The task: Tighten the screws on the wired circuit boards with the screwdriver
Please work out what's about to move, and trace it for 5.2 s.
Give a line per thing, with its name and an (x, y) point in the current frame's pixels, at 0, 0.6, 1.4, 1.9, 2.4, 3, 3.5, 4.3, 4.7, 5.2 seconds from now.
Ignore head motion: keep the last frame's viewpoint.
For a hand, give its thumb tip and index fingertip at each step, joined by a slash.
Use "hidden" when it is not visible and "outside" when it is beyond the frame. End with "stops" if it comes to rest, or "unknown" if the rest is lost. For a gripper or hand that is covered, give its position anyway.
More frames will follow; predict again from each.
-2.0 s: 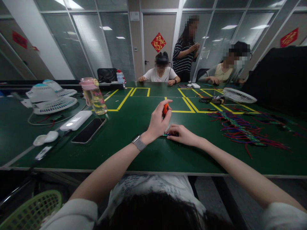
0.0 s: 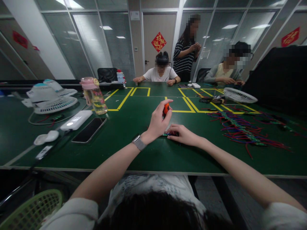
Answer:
left hand: (170, 111)/(173, 102) (170, 111)/(172, 102) (172, 112)/(175, 103) (174, 113)/(177, 104) (169, 107)/(173, 101) (165, 106)/(173, 101) (171, 109)/(172, 106) (162, 104)/(170, 99) (167, 105)/(171, 101) (164, 105)/(169, 98)

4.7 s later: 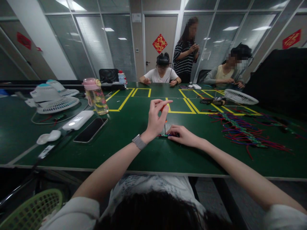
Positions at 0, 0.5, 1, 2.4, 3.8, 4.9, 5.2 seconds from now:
orange and black screwdriver: (166, 118) (165, 116) (163, 112) (163, 129) (153, 108) stops
small green circuit board with wires: (166, 135) (165, 135) (165, 137) (167, 135) (183, 146) (228, 146) (228, 147)
left hand: (168, 106)/(172, 103) (165, 106)/(170, 99) (166, 106)/(169, 98) (163, 138)/(163, 134) (163, 110)/(163, 110) stops
right hand: (168, 138)/(166, 136) (168, 138)/(166, 135) (168, 137)/(166, 138) (167, 136)/(166, 138) (188, 149)/(184, 150) (235, 149)/(232, 149) (235, 150)/(232, 150)

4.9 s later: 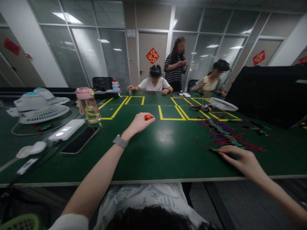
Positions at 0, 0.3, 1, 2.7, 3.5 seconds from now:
small green circuit board with wires: (215, 150) (215, 151) (215, 153) (246, 166) (240, 155)
right hand: (221, 153)/(219, 153) (221, 153)/(219, 154) (214, 155)/(215, 157) (246, 164)/(247, 174) (242, 162)/(239, 154)

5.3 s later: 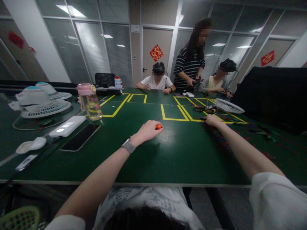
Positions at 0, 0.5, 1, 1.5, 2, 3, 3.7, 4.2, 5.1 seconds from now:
orange and black screwdriver: (158, 127) (158, 127) (158, 127) (153, 112) (154, 121) (157, 127) (159, 128) (160, 128) (162, 130)
small green circuit board with wires: (204, 119) (193, 119) (183, 119) (157, 138) (156, 148) stops
left hand: (163, 129)/(163, 130) (163, 129)/(162, 130) (163, 129)/(162, 130) (155, 112)/(159, 110) (159, 111)/(157, 106) (164, 122)/(162, 117) (166, 125)/(165, 120) (166, 126)/(165, 120) (166, 123)/(171, 119)

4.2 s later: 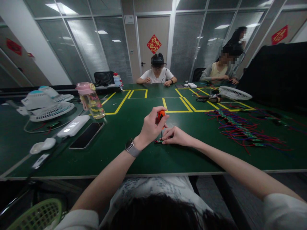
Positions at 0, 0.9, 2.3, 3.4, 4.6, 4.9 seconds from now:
left hand: (168, 117)/(166, 111) (167, 115)/(172, 110) (163, 109)/(168, 109) (162, 109)/(168, 107) (168, 113)/(167, 108) (163, 110)/(167, 104)

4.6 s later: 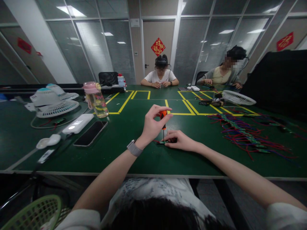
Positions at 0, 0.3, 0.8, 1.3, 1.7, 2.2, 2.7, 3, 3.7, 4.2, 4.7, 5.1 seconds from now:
left hand: (172, 115)/(172, 110) (168, 111)/(172, 105) (169, 112)/(171, 106) (169, 113)/(170, 107) (167, 112)/(172, 106) (166, 111)/(171, 105) (165, 111)/(171, 103) (171, 114)/(172, 109) (165, 111)/(173, 107) (170, 114)/(173, 109) (170, 114)/(171, 108) (168, 112)/(172, 106)

